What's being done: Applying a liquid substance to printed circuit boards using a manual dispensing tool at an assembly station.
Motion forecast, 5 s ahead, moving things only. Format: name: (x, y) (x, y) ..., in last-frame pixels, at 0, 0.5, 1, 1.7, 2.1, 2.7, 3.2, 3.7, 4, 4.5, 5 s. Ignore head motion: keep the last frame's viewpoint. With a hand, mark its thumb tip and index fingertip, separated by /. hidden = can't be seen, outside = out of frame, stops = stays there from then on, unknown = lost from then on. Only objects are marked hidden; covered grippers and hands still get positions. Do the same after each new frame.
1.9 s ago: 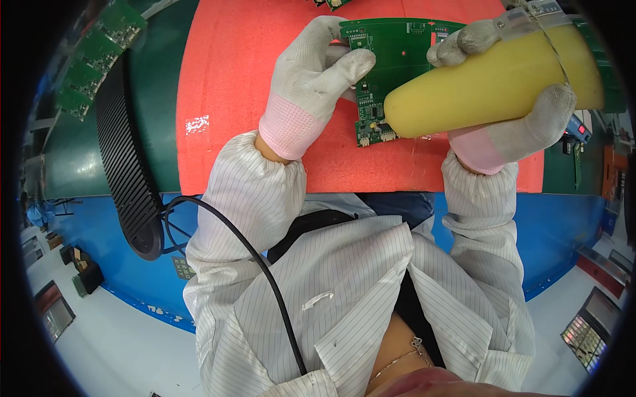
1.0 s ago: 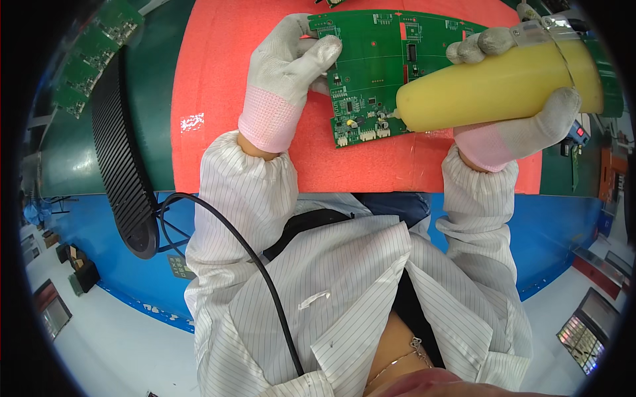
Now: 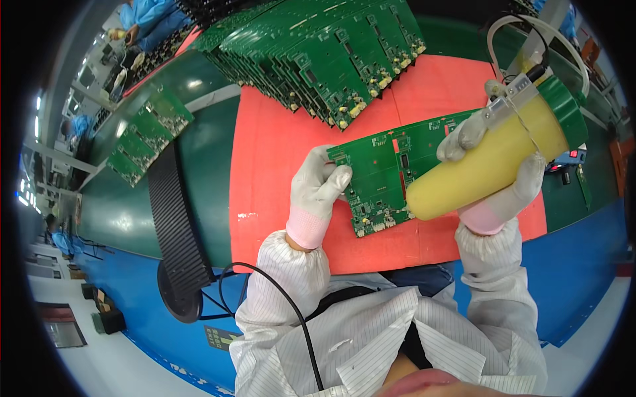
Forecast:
yellow glue dispenser bottle: (497, 159) (506, 154) (501, 151) (501, 156) (482, 153) (485, 150) (511, 155) (498, 152) (498, 151) (525, 161) (514, 149)
green circuit board panel: (437, 167) (437, 165) (436, 159) (436, 160) (438, 156) (438, 155) (432, 160) (430, 159) (430, 158) (428, 161) (420, 157)
left hand: (351, 166)/(342, 153) (341, 163)/(332, 151) (333, 156)/(325, 144) (323, 154)/(327, 144) (323, 155)/(326, 144) (325, 155)/(326, 144) (315, 153)/(320, 142) (313, 152)/(319, 143) (314, 152)/(317, 143) (309, 156)/(310, 143) (300, 155)/(298, 144)
right hand: (542, 154)/(488, 87) (544, 147)/(497, 99) (548, 146)/(508, 114) (554, 147)/(516, 109) (533, 126)/(484, 91) (533, 143)/(486, 118) (560, 149)/(520, 117) (541, 143)/(503, 112) (541, 141)/(505, 113) (576, 155)/(540, 121) (557, 145)/(515, 123)

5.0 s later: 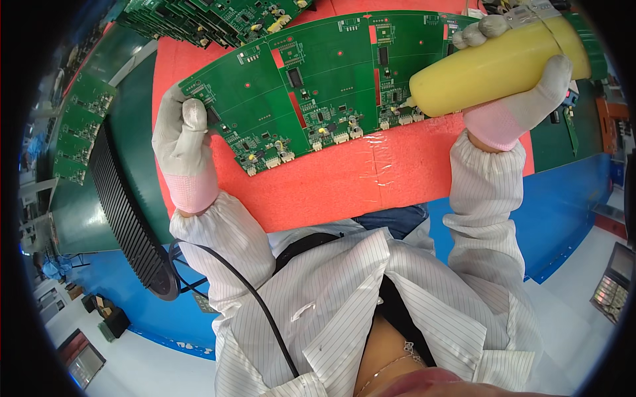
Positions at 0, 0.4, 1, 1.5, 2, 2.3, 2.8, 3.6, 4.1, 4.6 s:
yellow glue dispenser bottle: (505, 65) (505, 64) (510, 68) (511, 67) (531, 77) (528, 75) (524, 73) (541, 86) (541, 86) (536, 88)
green circuit board panel: (366, 72) (364, 72) (351, 79) (351, 79) (346, 78) (336, 79) (332, 79) (329, 80) (329, 79) (373, 73)
left hand: (194, 98)/(202, 85) (194, 97)/(203, 83) (184, 101)/(199, 89) (183, 100)/(198, 88) (179, 106)/(191, 91) (171, 105)/(183, 92) (168, 106)/(182, 92) (176, 102)/(185, 91) (175, 103)/(187, 91) (213, 91)/(215, 78)
right hand: (565, 72)/(505, 30) (560, 65)/(511, 22) (562, 69)/(519, 28) (560, 64)/(515, 29) (589, 88)/(545, 34) (577, 83)/(544, 44) (570, 74)/(534, 41) (578, 90)/(553, 53) (577, 87)/(554, 53) (600, 111)/(564, 46)

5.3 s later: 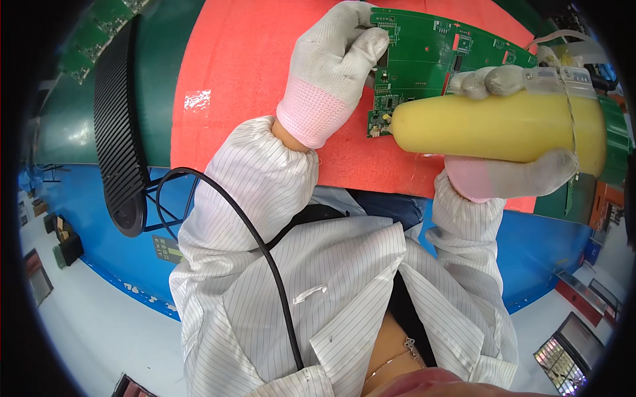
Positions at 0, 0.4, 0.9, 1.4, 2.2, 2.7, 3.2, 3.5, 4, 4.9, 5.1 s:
yellow glue dispenser bottle: (512, 127) (508, 121) (524, 135) (527, 140) (530, 141) (534, 142) (534, 142) (543, 149) (543, 154) (548, 157) (547, 158)
green circuit board panel: (482, 91) (478, 89) (482, 87) (485, 87) (489, 87) (490, 86) (489, 85) (487, 83) (488, 82) (483, 78) (483, 79)
right hand: (573, 169)/(538, 77) (573, 169)/(533, 74) (580, 191)/(561, 98) (576, 201)/(558, 105) (574, 194)/(562, 110) (578, 193)/(570, 113) (577, 190)/(571, 115) (587, 192)/(582, 122) (582, 191)/(586, 131) (584, 198)/(590, 136) (582, 196)/(589, 137)

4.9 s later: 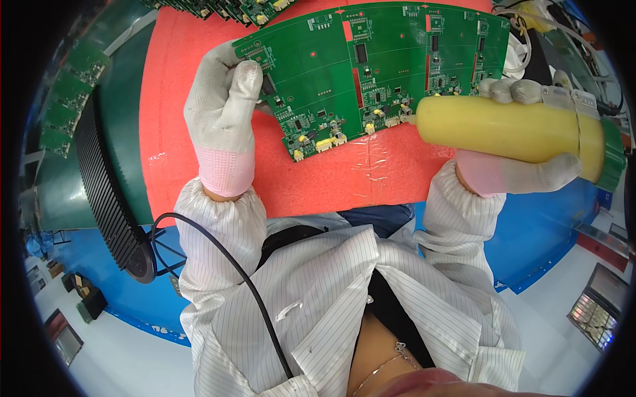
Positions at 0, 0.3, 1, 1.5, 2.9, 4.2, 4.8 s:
yellow glue dispenser bottle: (522, 131) (519, 133) (522, 131) (526, 132) (535, 133) stops
green circuit board panel: (415, 63) (416, 63) (417, 63) hidden (417, 63) (400, 66) (394, 64)
right hand: (577, 169)/(569, 91) (573, 167)/(567, 95) (569, 155)/(567, 97) (569, 157)/(566, 101) (577, 164)/(574, 102) (567, 162)/(559, 100) (564, 151)/(568, 110)

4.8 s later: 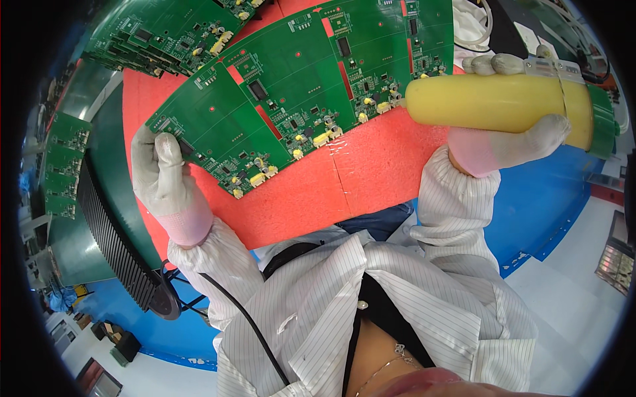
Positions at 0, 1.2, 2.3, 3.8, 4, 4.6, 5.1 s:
yellow glue dispenser bottle: (509, 103) (518, 102) (515, 100) (527, 101) (526, 101) (529, 101) (533, 102)
green circuit board panel: (334, 71) (328, 70) (321, 81) (297, 86) stops
left hand: (164, 134)/(164, 117) (162, 137)/(160, 118) (165, 136)/(166, 118) (145, 148)/(147, 132) stops
right hand: (550, 116)/(545, 65) (555, 89)/(544, 63) (545, 102)/(530, 73) (567, 113)/(544, 69) (558, 106)/(536, 71) (561, 111)/(547, 76) (565, 114)/(555, 79)

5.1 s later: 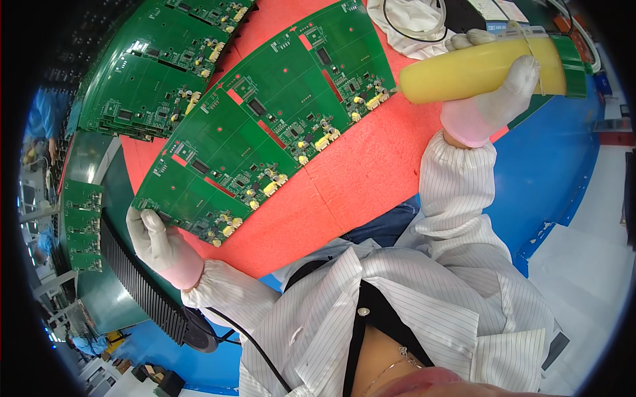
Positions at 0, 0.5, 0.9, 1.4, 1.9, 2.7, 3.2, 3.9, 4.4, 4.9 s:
yellow glue dispenser bottle: (491, 68) (477, 68) (495, 24) (470, 24) (460, 24) (440, 19) (407, 8) (503, 46) (263, 166) (251, 170)
green circuit board panel: (260, 123) (253, 130) (256, 135) hidden (102, 57) (99, 67) (99, 67) hidden hidden hidden
green circuit board panel: (84, 225) (84, 225) (84, 225) (84, 225) (84, 225) (92, 204) (86, 241) (296, 99) (307, 123) (300, 121)
left hand: (146, 213)/(147, 196) (145, 214)/(143, 195) (138, 222)/(133, 202) unknown
right hand: (531, 68)/(507, 32) (529, 59)/(503, 26) (547, 15)/outside (511, 12)/outside (498, 9)/outside outside outside unknown

